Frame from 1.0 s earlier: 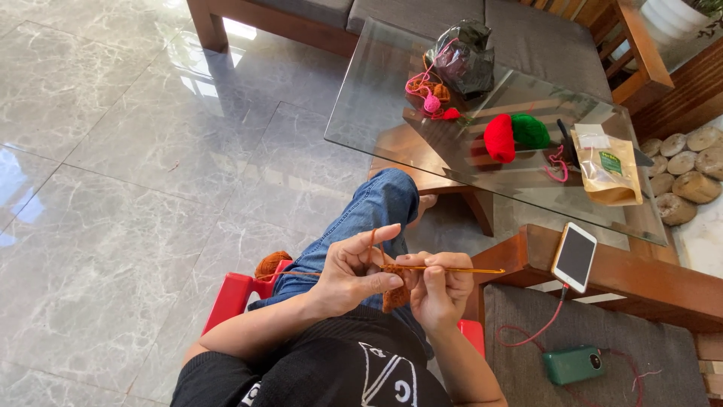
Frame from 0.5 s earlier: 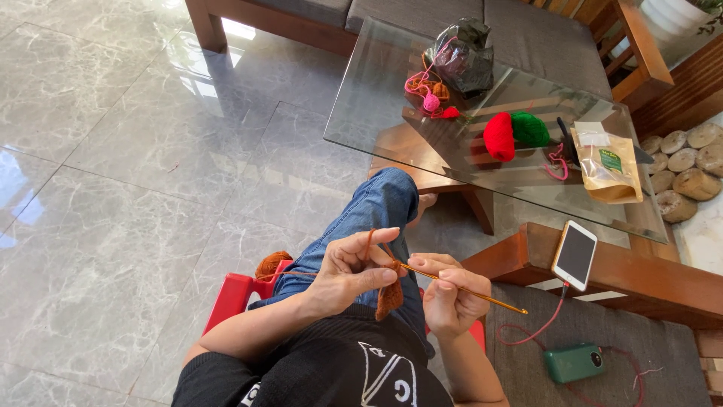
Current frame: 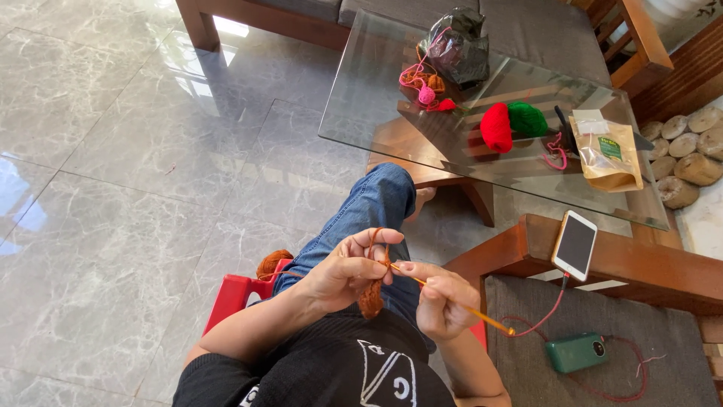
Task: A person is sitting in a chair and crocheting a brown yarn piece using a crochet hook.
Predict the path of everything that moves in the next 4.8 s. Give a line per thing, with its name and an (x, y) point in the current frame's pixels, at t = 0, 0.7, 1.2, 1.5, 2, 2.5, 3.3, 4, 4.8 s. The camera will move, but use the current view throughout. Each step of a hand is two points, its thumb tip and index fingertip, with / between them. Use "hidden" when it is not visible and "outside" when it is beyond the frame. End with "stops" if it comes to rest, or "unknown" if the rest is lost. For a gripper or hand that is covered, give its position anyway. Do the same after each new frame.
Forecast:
orange crochet hook: (450, 298) (446, 305) (465, 256) (448, 249) (462, 266) (454, 252) (456, 268) (427, 260) (463, 247)
brown crochet piece: (372, 294) (366, 295) (384, 292) (393, 289) (390, 284) (383, 285) (362, 295) (388, 280) (426, 265)
left hand: (386, 269)/(401, 239) (382, 262)/(382, 245) (397, 266)/(398, 243) (405, 268)/(401, 254) (406, 268)/(401, 255) (396, 260)/(401, 259) (381, 263)/(387, 267) (397, 267)/(392, 253) (348, 278)/(345, 290)
right hand: (432, 288)/(435, 286) (426, 291)/(427, 288) (451, 251)/(452, 253) (438, 243)/(438, 248) (444, 261)/(445, 261) (450, 252)/(443, 250) (443, 270)/(438, 267) (416, 255)/(417, 258) (451, 241)/(448, 245)

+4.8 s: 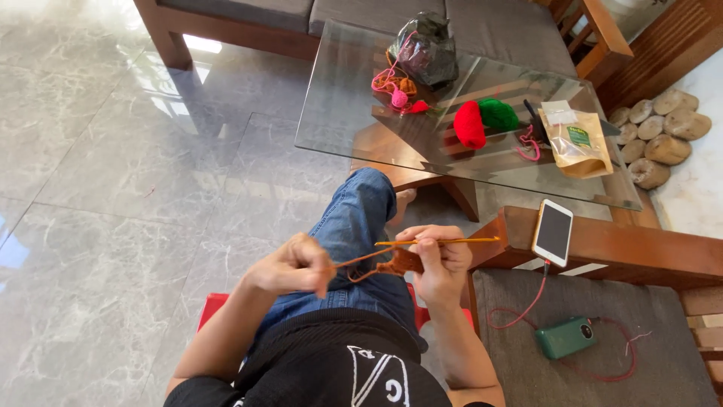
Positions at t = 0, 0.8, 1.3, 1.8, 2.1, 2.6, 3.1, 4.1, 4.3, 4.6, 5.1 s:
orange crochet hook: (437, 241) (416, 292) (417, 284) (413, 284) (397, 290) (423, 278) (429, 258) (434, 271) (430, 254) (405, 237) (380, 248)
brown crochet piece: (403, 262) (380, 268) (381, 266) (379, 275) (365, 273) (363, 287) (359, 295) (356, 290) (356, 292) (361, 271) (358, 276)
left hand: (326, 282)/(325, 294) (377, 285)/(330, 193) (371, 265)/(339, 200) (371, 265)/(338, 200) (371, 267)/(340, 208) (365, 269)/(351, 203) (367, 270)/(367, 220) (363, 267)/(368, 234) (367, 273)/(370, 246) (359, 254)/(363, 239) (355, 263)/(348, 198)
right hand: (425, 237)/(423, 241) (395, 277)/(399, 272) (404, 275)/(406, 268) (397, 272)/(400, 268) (371, 277)/(376, 270) (411, 274)/(409, 269) (425, 258)/(416, 255) (424, 268)/(421, 262) (425, 257)/(415, 257) (400, 235)/(394, 242) (358, 249)/(366, 245)

